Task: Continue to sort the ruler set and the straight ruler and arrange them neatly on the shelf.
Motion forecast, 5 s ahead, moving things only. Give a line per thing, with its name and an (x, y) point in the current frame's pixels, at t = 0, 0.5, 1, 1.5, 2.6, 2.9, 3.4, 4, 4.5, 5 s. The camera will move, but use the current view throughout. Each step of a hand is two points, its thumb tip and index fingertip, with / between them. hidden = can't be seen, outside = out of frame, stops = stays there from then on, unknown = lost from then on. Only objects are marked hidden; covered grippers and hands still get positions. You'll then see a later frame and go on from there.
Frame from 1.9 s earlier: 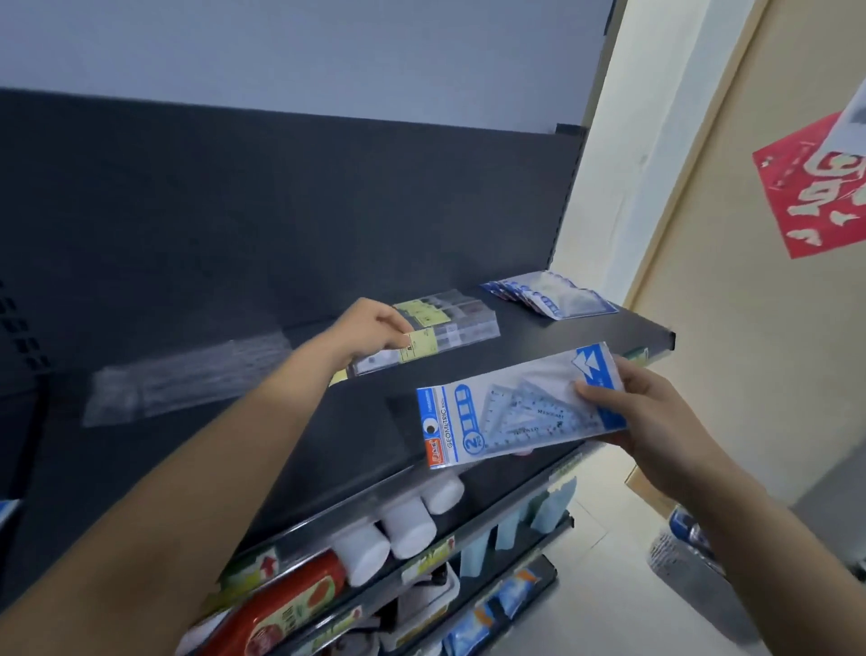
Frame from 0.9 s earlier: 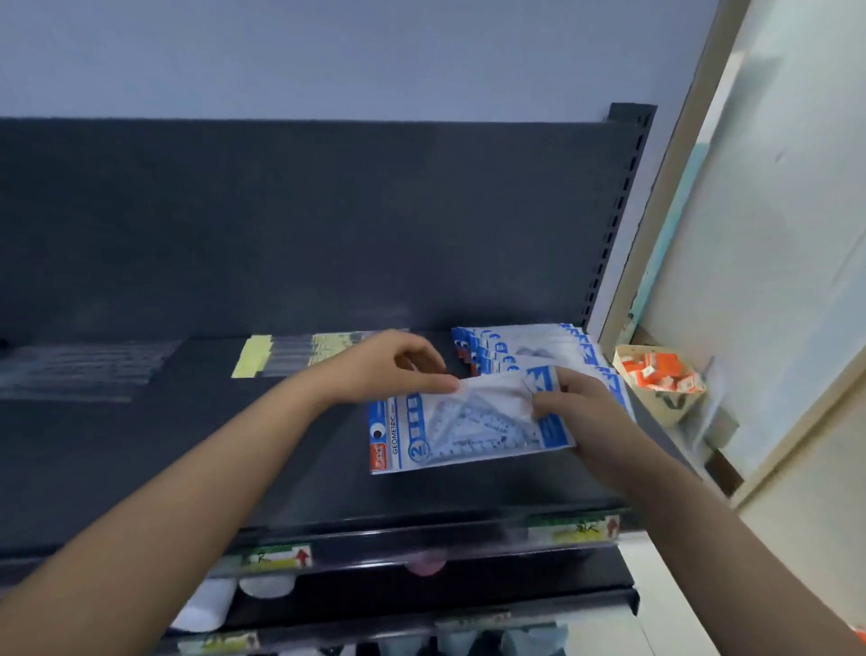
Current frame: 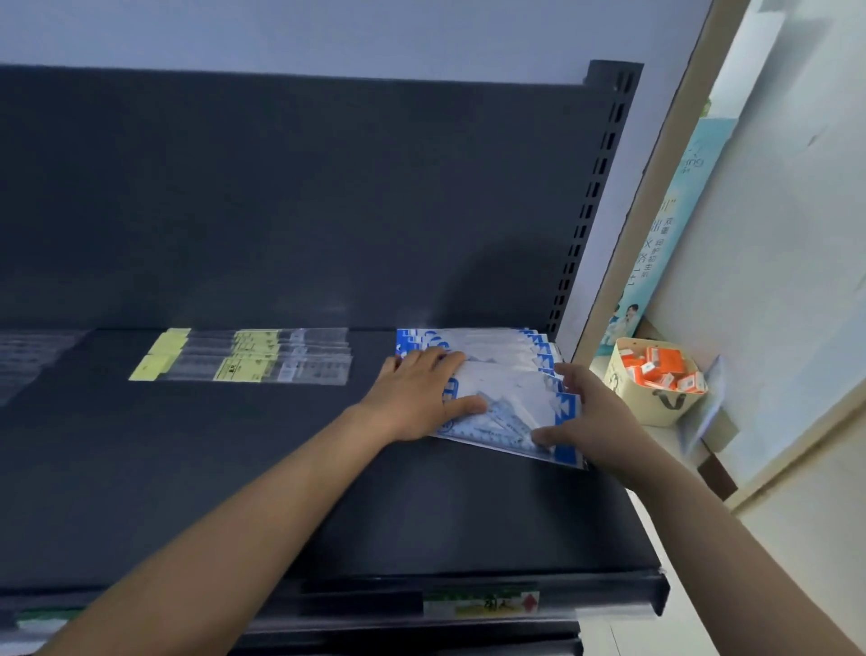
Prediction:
left hand: (485, 399)/(463, 353) (471, 376)/(450, 333) (190, 460)/(74, 379) unknown
right hand: (527, 437)/(547, 368) (526, 402)/(529, 338) (270, 472)/(267, 381) outside outside outside outside outside outside outside

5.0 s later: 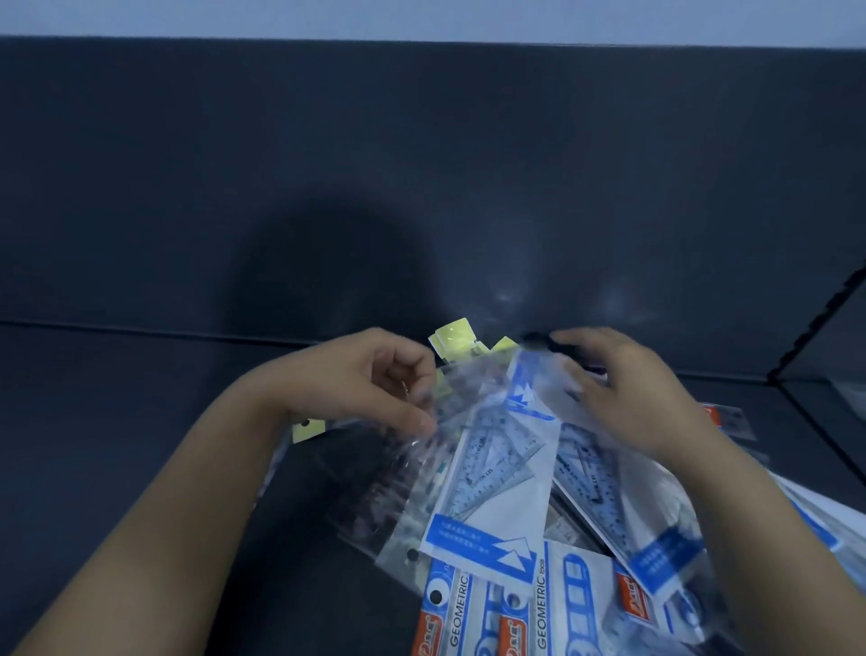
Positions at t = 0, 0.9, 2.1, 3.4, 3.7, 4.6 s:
blue and white triangle ruler set packet: (494, 473) (494, 473) (841, 564) outside outside outside
straight ruler in a clear sleeve: (430, 422) (415, 333) (802, 446) outside outside outside
left hand: (426, 435)/(410, 410) (415, 330)/(434, 318) (763, 474)/(771, 485) outside outside outside
right hand: (555, 355)/(547, 335) (552, 401)/(571, 379) outside outside outside outside

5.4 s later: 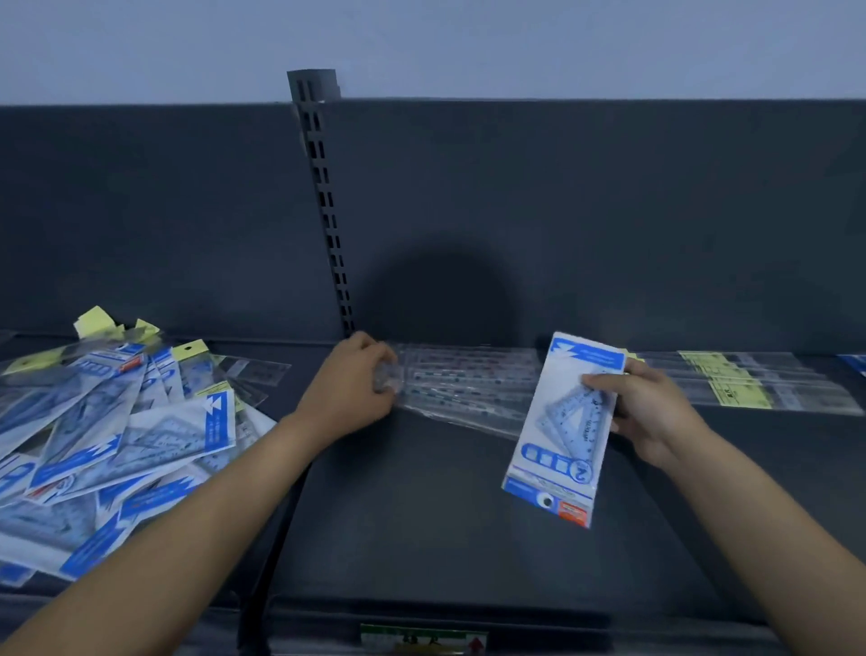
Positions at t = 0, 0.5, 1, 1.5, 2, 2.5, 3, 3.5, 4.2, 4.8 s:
blue and white triangle ruler set packet: (566, 427) (557, 401) (524, 403) (551, 429) (817, 471) outside outside outside outside outside
straight ruler in a clear sleeve: (460, 403) (478, 399) stops
left hand: (398, 383)/(395, 366) (487, 389)/(470, 384) (477, 391)/(477, 370) (498, 411)/(507, 390) (718, 423)/(729, 411) outside outside outside outside (785, 568)/(713, 506)
right hand: (581, 381)/(582, 365) (606, 373)/(620, 367) (598, 407)/(596, 376) (625, 430)/(620, 410) outside outside outside outside outside outside

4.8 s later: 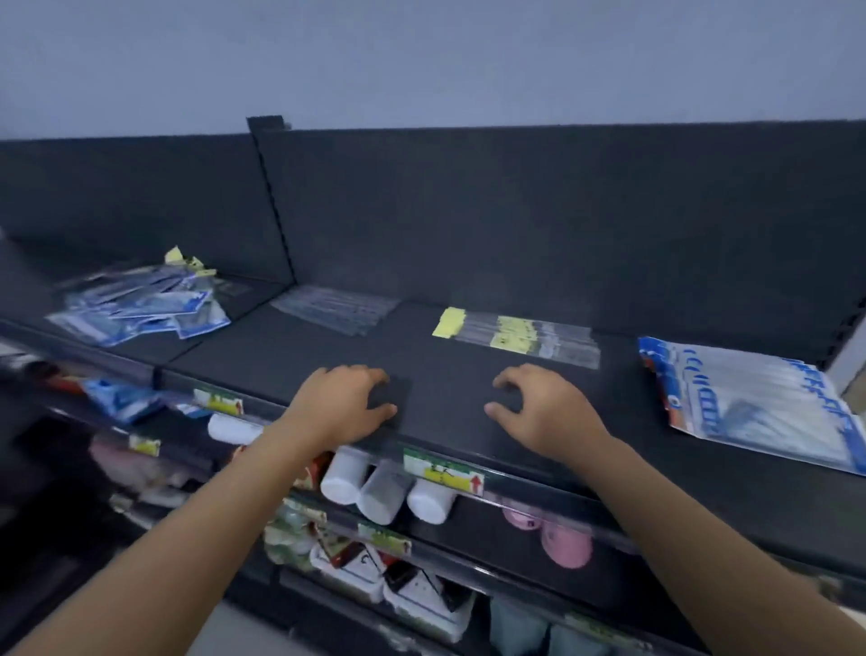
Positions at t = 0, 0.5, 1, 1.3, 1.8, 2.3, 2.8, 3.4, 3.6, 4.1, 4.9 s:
straight ruler in a clear sleeve: (325, 318) (325, 318) (332, 318) (325, 318) (312, 310) (315, 315) (307, 310) (299, 310) (300, 308) (295, 296) (304, 303)
left hand: (398, 400)/(390, 370) (296, 336)/(297, 317) (311, 325)/(311, 313) (298, 325)/(309, 307) (288, 312)/(291, 306) (287, 315)/(297, 304) (294, 308)/(301, 304) (293, 313)/(302, 305) (295, 310)/(306, 303) (286, 294)/(283, 298) (296, 306)/(307, 297)
right hand: (486, 401)/(492, 381) (368, 348)/(374, 330) (344, 330)/(354, 322) (351, 332)/(358, 316) (356, 323)/(346, 317) (351, 322)/(364, 313) (319, 333)/(342, 318) (331, 333)/(339, 331) (332, 332)/(341, 332) (347, 309)/(344, 305) (358, 316)/(362, 320)

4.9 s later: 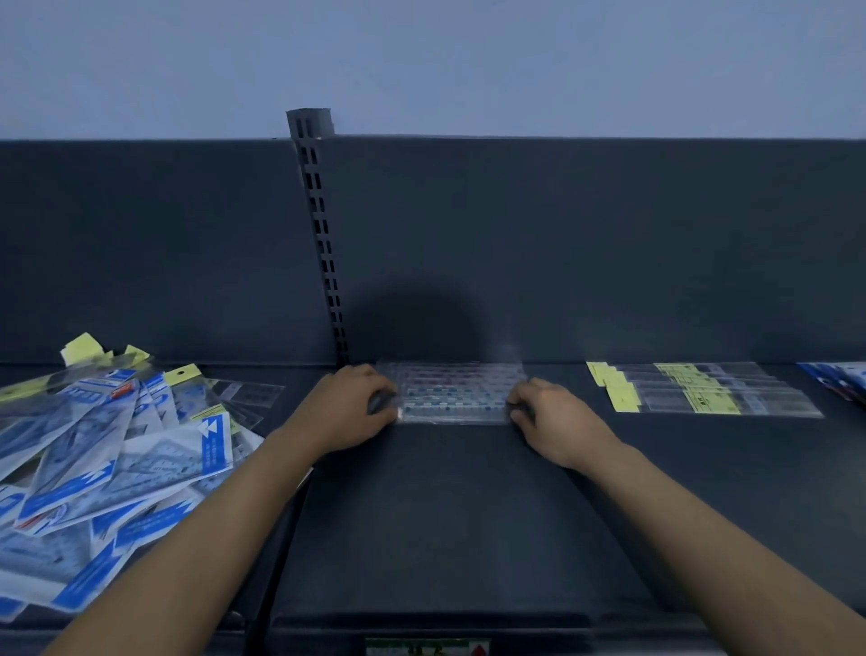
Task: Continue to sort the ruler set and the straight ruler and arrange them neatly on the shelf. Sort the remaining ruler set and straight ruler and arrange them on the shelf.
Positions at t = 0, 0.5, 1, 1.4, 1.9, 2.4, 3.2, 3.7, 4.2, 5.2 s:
straight ruler in a clear sleeve: (455, 411) (434, 414) stops
straight ruler with yellow label: (23, 390) (23, 390) (23, 390) (23, 390) (23, 390) (33, 384) (18, 365) (9, 347) (2, 355) outside
left hand: (400, 407)/(398, 386) (367, 426)/(347, 387) (46, 564)/(22, 508) outside outside (17, 399)/(30, 383) outside outside outside outside
right hand: (516, 408)/(512, 409) (448, 434)/(457, 387) (148, 527)/(171, 460) outside outside (50, 379)/(75, 362) (83, 366)/(131, 357) (14, 416)/(59, 416) (22, 392)/(79, 358) outside

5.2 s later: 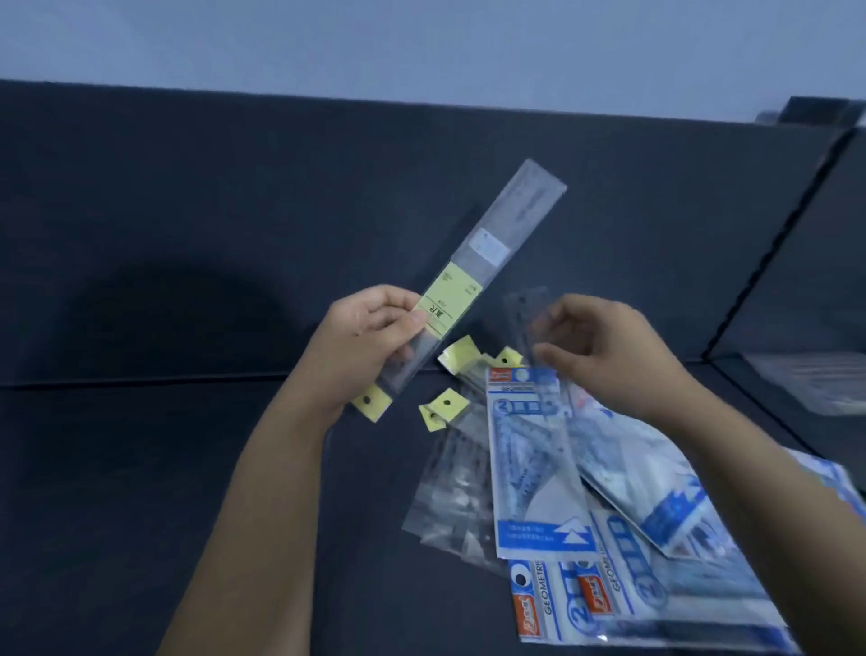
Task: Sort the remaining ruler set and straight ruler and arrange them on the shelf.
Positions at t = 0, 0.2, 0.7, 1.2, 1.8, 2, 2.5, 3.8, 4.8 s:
straight ruler with yellow label: (453, 292) (545, 340) (813, 397) outside outside outside outside outside hidden
straight ruler in a clear sleeve: (530, 331) (653, 363) outside outside outside outside outside outside outside
left hand: (425, 315)/(431, 313) (503, 354)/(511, 362) (761, 397)/(773, 409) outside outside outside (850, 351)/(862, 363) outside outside
right hand: (533, 347)/(538, 340) (641, 367)/(662, 326) outside outside outside outside outside outside outside

